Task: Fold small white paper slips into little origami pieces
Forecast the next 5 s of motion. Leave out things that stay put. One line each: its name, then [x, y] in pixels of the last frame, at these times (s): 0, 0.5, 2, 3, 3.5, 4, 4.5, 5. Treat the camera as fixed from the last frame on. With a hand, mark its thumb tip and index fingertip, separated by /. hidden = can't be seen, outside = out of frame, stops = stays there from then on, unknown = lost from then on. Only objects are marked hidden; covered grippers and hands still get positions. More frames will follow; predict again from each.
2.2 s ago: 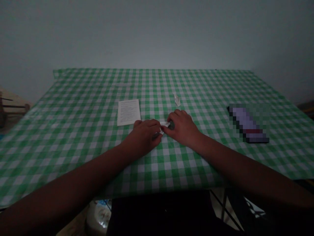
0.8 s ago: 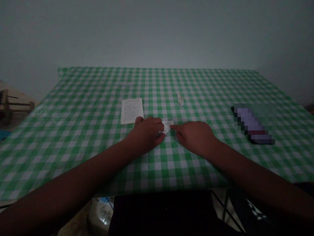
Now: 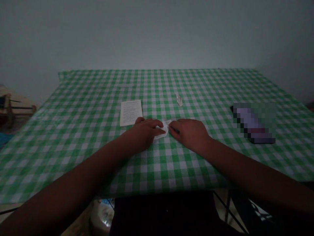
left hand: [151, 134]/[164, 135] [151, 135]/[165, 134] [153, 141]/[166, 136] [156, 139]/[161, 137] [158, 135]/[162, 134] [161, 131]/[160, 131] [158, 139]/[162, 133] [160, 143]/[163, 132]
right hand: [170, 129]/[173, 130] [169, 131]/[172, 130] [172, 134]/[168, 132] [173, 136]/[166, 135] [177, 140]/[163, 137] [175, 138]/[166, 137] [174, 138]/[162, 131] [172, 138]/[164, 133]

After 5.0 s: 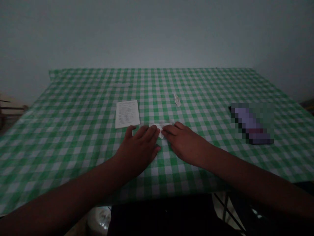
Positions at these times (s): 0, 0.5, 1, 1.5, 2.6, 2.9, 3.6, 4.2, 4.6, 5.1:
left hand: [157, 146]/[161, 134] [159, 147]/[162, 134] [157, 137]/[160, 132] [159, 135]/[160, 134] [160, 133]/[159, 133] [159, 133]/[160, 133] [152, 129]/[154, 128] [153, 140]/[162, 138] [152, 145]/[162, 136] [150, 147]/[162, 136]
right hand: [170, 140]/[162, 135] [172, 139]/[161, 134] [173, 144]/[161, 137] [174, 142]/[161, 138] [174, 141]/[161, 140] [174, 140]/[164, 141] [175, 142]/[160, 139] [175, 140]/[160, 137] stops

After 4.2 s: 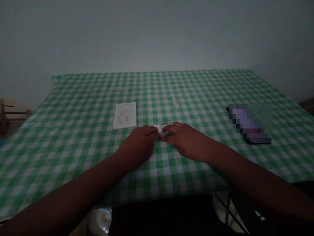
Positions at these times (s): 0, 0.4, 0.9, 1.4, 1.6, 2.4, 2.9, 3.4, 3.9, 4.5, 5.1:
left hand: [152, 142]/[161, 139] [151, 147]/[161, 137] [150, 148]/[161, 137] [154, 148]/[161, 136] [153, 147]/[162, 135] [152, 147]/[163, 133] [153, 145]/[164, 133] [152, 144]/[163, 133] [154, 140]/[162, 135] [156, 132]/[155, 129] [151, 128]/[153, 127]
right hand: [174, 141]/[159, 139] [173, 140]/[161, 137] [173, 141]/[161, 137] [173, 141]/[160, 137] [170, 140]/[160, 136] [171, 139]/[161, 135] [172, 138]/[160, 135] [173, 138]/[158, 133] [171, 137]/[158, 132] [160, 137]/[160, 133] [159, 137]/[160, 134]

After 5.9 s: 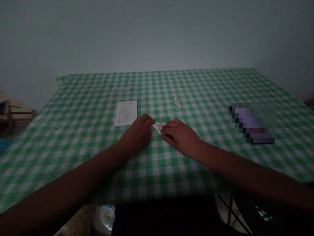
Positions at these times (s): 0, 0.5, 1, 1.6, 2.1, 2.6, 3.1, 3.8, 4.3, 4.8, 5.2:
small white paper slip with folds: [158, 128] [159, 127] [159, 127] [160, 124] [165, 133] stops
left hand: [149, 130]/[156, 125] [151, 141]/[158, 131] [153, 141]/[157, 131] [157, 142]/[164, 131] [156, 140]/[162, 137] [157, 137]/[163, 135] [160, 143]/[164, 137] [159, 138]/[164, 138] [162, 142]/[164, 138] [163, 136]/[164, 133] [161, 134]/[164, 132]
right hand: [161, 137]/[161, 136] [161, 136]/[160, 136] [162, 138]/[160, 136] [166, 136]/[160, 133] [175, 124]/[167, 116] [170, 139]/[166, 137] [168, 143]/[166, 141] [166, 142]/[165, 140] [166, 138]/[165, 138] [166, 135]/[169, 135] [166, 133]/[172, 134]

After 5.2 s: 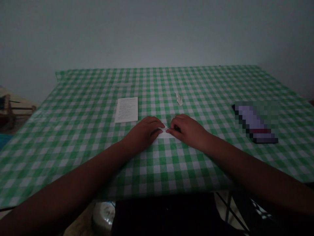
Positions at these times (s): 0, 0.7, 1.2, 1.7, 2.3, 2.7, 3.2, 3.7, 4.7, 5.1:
small white paper slip with folds: [165, 133] [166, 133] [163, 128] [163, 128] [161, 129] [158, 128] [165, 128] [164, 127] [166, 125] [166, 123]
left hand: [162, 131]/[165, 129] [163, 131]/[167, 131] [161, 126]/[164, 127] [158, 128]/[163, 127] [152, 130]/[165, 128] [149, 131]/[164, 126] [157, 133]/[162, 130] [158, 132]/[161, 129] [158, 133]/[165, 127] [156, 131]/[164, 129]
right hand: [167, 131]/[173, 132] [168, 129]/[174, 131] [169, 133]/[164, 131] [172, 137]/[166, 132] [170, 135]/[165, 130] [167, 141]/[160, 133] [177, 123]/[173, 122] [172, 129]/[172, 128] [177, 121]/[177, 119] [166, 142]/[161, 142]

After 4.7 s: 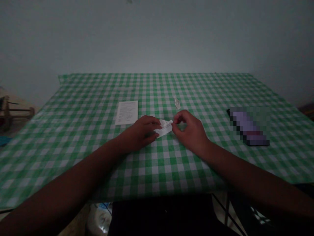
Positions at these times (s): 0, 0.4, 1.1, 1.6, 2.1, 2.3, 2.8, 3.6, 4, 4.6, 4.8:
small white paper slip with folds: [165, 128] [164, 126] [164, 137] [163, 134] [165, 135] [164, 135] [163, 135] [164, 134] [165, 134] stops
left hand: [157, 135]/[163, 130] [155, 133]/[163, 131] [160, 146]/[159, 141] [160, 138]/[162, 139] [159, 140]/[161, 141] [159, 140]/[161, 140] [159, 137]/[165, 135] [162, 137]/[167, 135] [163, 138]/[163, 140] [161, 137]/[162, 138] [163, 137]/[161, 137]
right hand: [175, 124]/[175, 122] [164, 144]/[160, 144] [170, 144]/[164, 136] [167, 138]/[166, 140] [171, 141]/[172, 141] [169, 140]/[171, 141] [166, 134]/[169, 136] [166, 132]/[170, 134] [166, 132]/[170, 133] [166, 134]/[170, 131] [166, 134]/[169, 131]

